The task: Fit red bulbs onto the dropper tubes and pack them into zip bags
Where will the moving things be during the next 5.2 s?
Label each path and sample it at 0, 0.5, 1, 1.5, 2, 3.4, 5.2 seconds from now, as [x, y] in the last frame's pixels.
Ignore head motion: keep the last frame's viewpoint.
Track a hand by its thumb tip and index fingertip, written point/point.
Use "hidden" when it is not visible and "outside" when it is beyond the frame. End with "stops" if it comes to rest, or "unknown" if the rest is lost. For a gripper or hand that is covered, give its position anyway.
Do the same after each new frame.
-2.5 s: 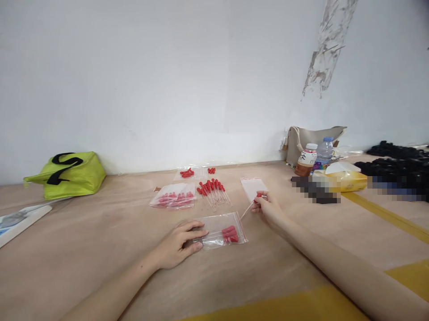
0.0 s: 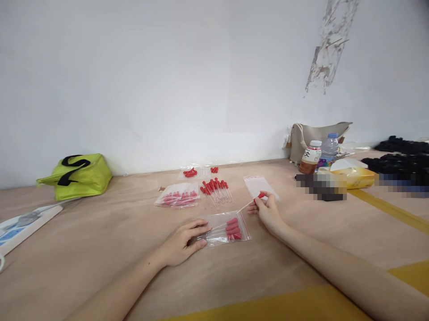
clear zip bag: [225, 228] [225, 228] [224, 229] [226, 228] hidden [246, 192] [246, 192]
clear zip bag: hidden hidden hidden hidden hidden [249, 165] [210, 230]
dropper with red bulb: [251, 202] [251, 205] [226, 223] [222, 222] hidden hidden hidden
left hand: [205, 242]/[213, 229] [205, 242]/[213, 229] [205, 241]/[212, 223] [205, 241]/[213, 225] [204, 241]/[210, 220] [202, 235]/[201, 209] [210, 246]/[211, 222]
right hand: [254, 197]/[261, 193] [252, 200]/[259, 198] [237, 217]/[233, 218] [238, 207]/[236, 206] unknown

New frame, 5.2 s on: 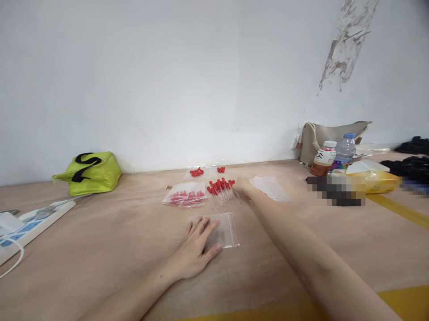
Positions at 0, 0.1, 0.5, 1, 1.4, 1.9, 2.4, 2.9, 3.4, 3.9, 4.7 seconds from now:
clear zip bag: [218, 231] [218, 231] [222, 230] [227, 230] [226, 230] [226, 229] [225, 229] [223, 230] [226, 230] [227, 230] [234, 228]
dropper with red bulb: hidden hidden [250, 193] [257, 208] [260, 205] [258, 205] [241, 227] [227, 233] [235, 233] stops
dropper with red bulb: hidden [244, 192] [244, 192] [244, 192] [244, 192] [244, 192] [244, 192] [244, 192] [244, 192] [252, 200] [262, 210]

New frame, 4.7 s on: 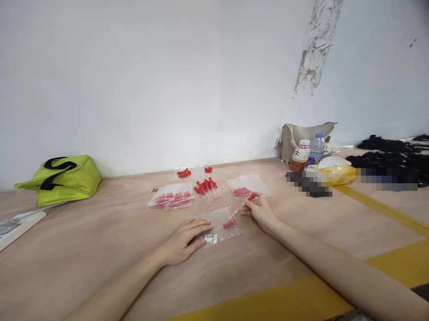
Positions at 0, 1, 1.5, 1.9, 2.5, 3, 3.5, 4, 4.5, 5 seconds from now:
dropper with red bulb: [243, 206] [222, 227] [219, 229] [219, 229] [219, 229] [219, 229] hidden hidden hidden hidden
dropper with red bulb: hidden hidden hidden hidden [221, 189] [248, 204] [230, 220] [218, 224] stops
left hand: [205, 241]/[215, 228] [204, 240]/[212, 223] [204, 239]/[213, 226] [194, 242]/[203, 232] [193, 242]/[205, 231] [194, 241]/[205, 229] [194, 241]/[205, 224] [195, 240]/[207, 230] stops
right hand: [245, 199]/[250, 194] [235, 230]/[228, 219] [234, 235]/[230, 227] [229, 199]/[231, 200] [220, 189]/[221, 183] [245, 204]/[252, 191] [236, 221]/[237, 216] [237, 204]/[237, 203] [211, 189]/[216, 189] [216, 182]/[218, 184]

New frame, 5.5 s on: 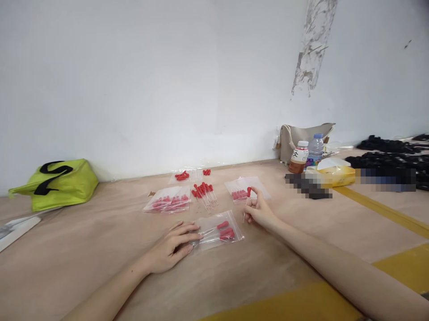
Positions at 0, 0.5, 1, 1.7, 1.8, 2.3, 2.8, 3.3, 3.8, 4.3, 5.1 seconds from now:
dropper with red bulb: [247, 203] [241, 207] [241, 209] [218, 228] [217, 228] hidden hidden hidden hidden hidden hidden
dropper with red bulb: hidden hidden hidden hidden hidden hidden [209, 187] [248, 201] [230, 217] [214, 224] hidden
right hand: [244, 209]/[249, 188] [237, 209]/[245, 194] [241, 205]/[249, 198] [232, 225]/[230, 215] [234, 222]/[232, 213] [213, 192]/[215, 194] [207, 188]/[210, 190] [245, 200]/[253, 187] [236, 211]/[239, 208] [233, 218]/[230, 210] [236, 207]/[240, 210]

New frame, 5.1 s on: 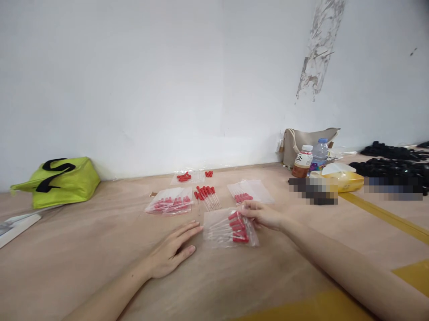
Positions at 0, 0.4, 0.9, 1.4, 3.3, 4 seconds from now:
clear zip bag: [229, 228] [240, 190] [232, 196] stops
clear zip bag: hidden hidden [257, 188] [256, 184] [208, 245] [214, 241]
dropper with red bulb: hidden hidden hidden hidden [220, 188] [240, 215]
left hand: [193, 247]/[203, 228] [194, 250]/[203, 228] [194, 251]/[203, 229] [194, 251]/[204, 232] [198, 258]/[208, 245] [201, 260]/[212, 241]
right hand: [240, 211]/[244, 214] [248, 184]/[250, 186] [260, 188]/[265, 188] [267, 183]/[268, 184] [221, 188]/[221, 175] [240, 208]/[247, 200]

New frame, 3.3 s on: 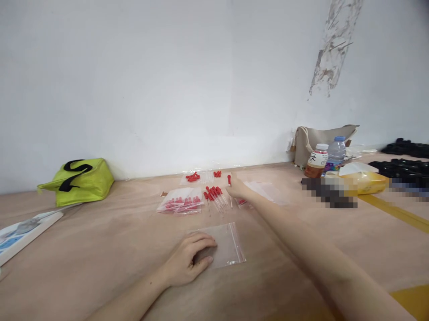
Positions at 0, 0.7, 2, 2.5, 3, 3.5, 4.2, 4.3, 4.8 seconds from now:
clear zip bag: [221, 246] [227, 242] [228, 239] [233, 241] [232, 240] [233, 239] stops
dropper with red bulb: [231, 188] [254, 217] [232, 242] stops
dropper with red bulb: hidden hidden hidden hidden [231, 194] [260, 212] [244, 229] [241, 229] [236, 232]
left hand: [211, 259]/[221, 246] [214, 261]/[225, 242] [209, 252]/[218, 235] [211, 256]/[221, 240] [211, 255]/[221, 240] [210, 254]/[222, 237] [210, 253]/[221, 233] [210, 253]/[220, 233] unknown
right hand: [231, 188]/[231, 175] [252, 209]/[259, 200] [246, 230]/[247, 233] [223, 195]/[226, 190] [230, 194]/[230, 187] [257, 205]/[263, 194] [250, 226]/[254, 222] [250, 231]/[252, 226] [247, 231]/[246, 230]

